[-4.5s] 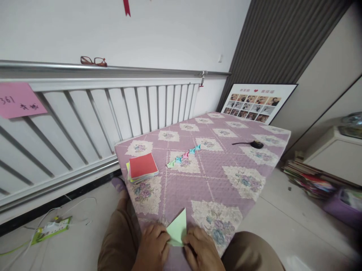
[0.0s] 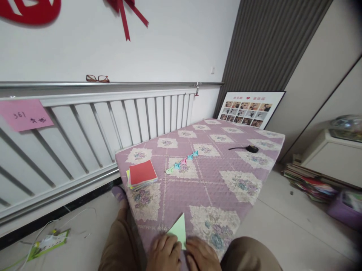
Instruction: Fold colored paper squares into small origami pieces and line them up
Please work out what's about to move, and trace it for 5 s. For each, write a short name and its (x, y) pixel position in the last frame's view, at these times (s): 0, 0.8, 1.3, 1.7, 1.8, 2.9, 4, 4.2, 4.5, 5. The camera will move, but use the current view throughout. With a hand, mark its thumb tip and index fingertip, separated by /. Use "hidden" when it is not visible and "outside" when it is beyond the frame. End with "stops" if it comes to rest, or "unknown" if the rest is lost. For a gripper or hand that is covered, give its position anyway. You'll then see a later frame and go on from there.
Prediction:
light green origami paper: (179, 230) (177, 232) (182, 232) (173, 245) (172, 246) (167, 268) outside outside outside outside
left hand: (177, 254)/(181, 243) (169, 260)/(182, 250) (169, 261)/(167, 256) unknown

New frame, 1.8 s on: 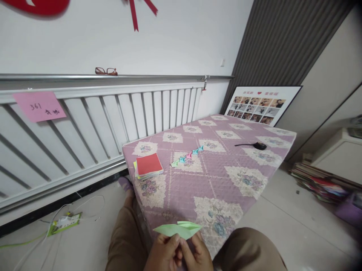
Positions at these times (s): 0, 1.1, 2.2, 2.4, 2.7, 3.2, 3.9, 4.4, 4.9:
light green origami paper: (178, 230) (174, 247) (187, 254) (186, 255) (183, 255) (177, 260) (176, 267) (186, 257) (188, 259)
right hand: (181, 238)/(177, 231) (188, 247)/(187, 255) (186, 251)/(184, 235) (186, 252)/(183, 235) (189, 252)/(183, 238) outside/(174, 270) outside (189, 270)/(183, 259) (194, 267)/(184, 253)

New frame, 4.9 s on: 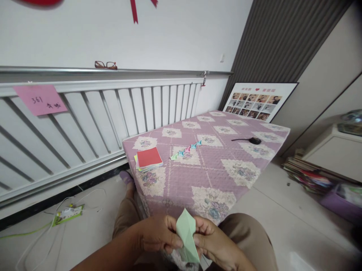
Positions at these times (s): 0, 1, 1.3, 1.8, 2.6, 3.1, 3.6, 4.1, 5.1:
light green origami paper: (187, 233) (193, 207) (193, 202) (192, 202) (192, 203) (191, 202) (191, 202) (191, 202) (189, 205)
left hand: (184, 249)/(185, 247) (186, 212)/(189, 210) (190, 209)/(191, 206) (188, 203)/(188, 200) (190, 217)/(193, 206) (192, 223)/(195, 214) (190, 222)/(195, 214) (197, 234)/(195, 214) (191, 236)/(191, 214)
right hand: (192, 239)/(184, 230) (198, 208)/(196, 210) (198, 206)/(198, 209) (198, 203)/(193, 198) (197, 203)/(194, 195) (197, 203)/(194, 195) (198, 200)/(198, 195) (196, 198)/(198, 190) (194, 195)/(195, 183)

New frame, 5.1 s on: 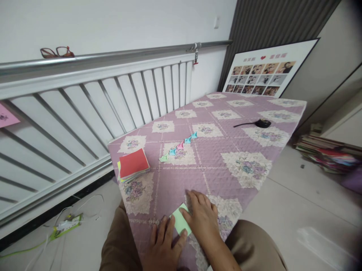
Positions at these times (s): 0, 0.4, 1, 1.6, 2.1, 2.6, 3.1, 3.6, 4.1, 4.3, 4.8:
left hand: (185, 261)/(184, 231) outside/(185, 231) outside/(184, 231) outside/(184, 233) unknown
right hand: (186, 207)/(187, 192) (188, 196)/(190, 186) (178, 257)/(174, 225) (199, 242)/(196, 221) (187, 217)/(185, 206) (189, 218)/(186, 209) (190, 218)/(186, 210) (188, 218)/(186, 210) (188, 218)/(186, 210) (188, 218)/(186, 211) (190, 219)/(187, 216)

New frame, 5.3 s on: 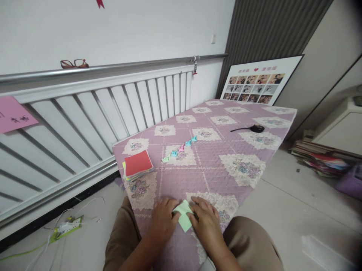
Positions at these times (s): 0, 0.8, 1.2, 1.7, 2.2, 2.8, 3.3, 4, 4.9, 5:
left hand: (177, 212)/(179, 206) (175, 213)/(180, 215) (178, 220)/(183, 216) (176, 231)/(184, 225) (178, 230)/(182, 219) (183, 240)/(187, 223) (181, 236)/(185, 213) (183, 246)/(188, 227) (175, 215)/(176, 205) (178, 215)/(177, 205)
right hand: (192, 213)/(188, 209) (196, 217)/(190, 216) (200, 222)/(190, 217) (192, 230)/(185, 222) (192, 217)/(193, 217) (195, 218)/(192, 215) (198, 224)/(190, 221) (194, 222)/(191, 223) (189, 215)/(193, 215) (189, 215)/(192, 211)

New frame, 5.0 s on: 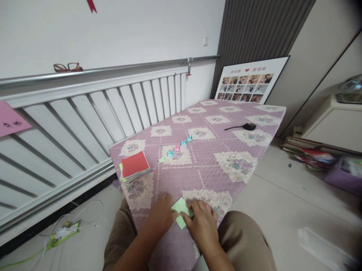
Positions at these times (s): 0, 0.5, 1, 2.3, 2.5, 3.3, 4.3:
light green origami paper: (181, 212) (181, 211) (182, 211) (170, 226) (170, 230) (171, 226) (169, 223)
left hand: (175, 213)/(173, 204) (175, 214)/(173, 205) (175, 214)/(176, 206) (165, 224)/(165, 228) (164, 232)/(165, 236) (162, 227)/(160, 232) (162, 225)/(161, 227)
right hand: (185, 212)/(188, 209) (186, 212)/(188, 203) (187, 212)/(188, 199) (175, 224)/(173, 227) (175, 231)/(172, 234) (177, 225)/(182, 234) (171, 238)/(164, 228)

